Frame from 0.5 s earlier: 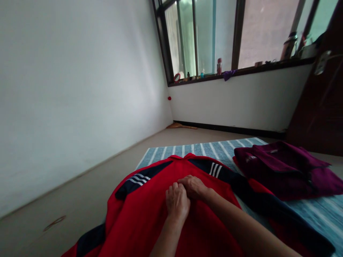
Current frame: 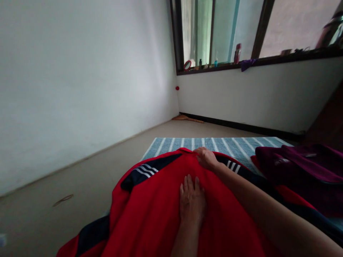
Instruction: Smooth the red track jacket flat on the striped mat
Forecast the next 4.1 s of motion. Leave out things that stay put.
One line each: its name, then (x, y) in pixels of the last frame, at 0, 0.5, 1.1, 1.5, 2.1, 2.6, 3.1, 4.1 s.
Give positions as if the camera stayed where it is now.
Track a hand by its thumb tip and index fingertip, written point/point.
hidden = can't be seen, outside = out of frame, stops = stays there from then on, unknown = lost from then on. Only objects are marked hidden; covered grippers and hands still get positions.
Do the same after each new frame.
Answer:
right hand: (195, 156)/(193, 154) (192, 159)/(193, 159) (193, 164)/(195, 167) (188, 156)/(190, 153) (190, 155)/(191, 151) (191, 156)/(192, 153) (191, 155)/(193, 152) (193, 156)/(195, 155)

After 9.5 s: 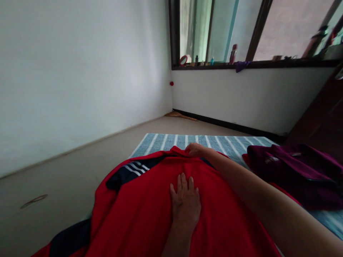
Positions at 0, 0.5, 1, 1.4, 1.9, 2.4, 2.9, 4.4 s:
red track jacket with navy panels: (173, 217) (174, 220) (174, 222) (174, 223) (174, 220) (175, 224) (183, 241) (189, 253)
left hand: (195, 188)/(191, 177) (196, 188)/(191, 177) (197, 188)/(192, 178) (195, 189)/(192, 177) (193, 187)/(191, 176) (194, 186)/(190, 175) (196, 184)/(190, 173) (212, 230)/(198, 201)
right hand: (184, 156)/(186, 154) (182, 158)/(184, 157) (182, 152)/(183, 146) (182, 161)/(182, 162) (181, 163)/(182, 159) (199, 197)/(196, 195) outside outside

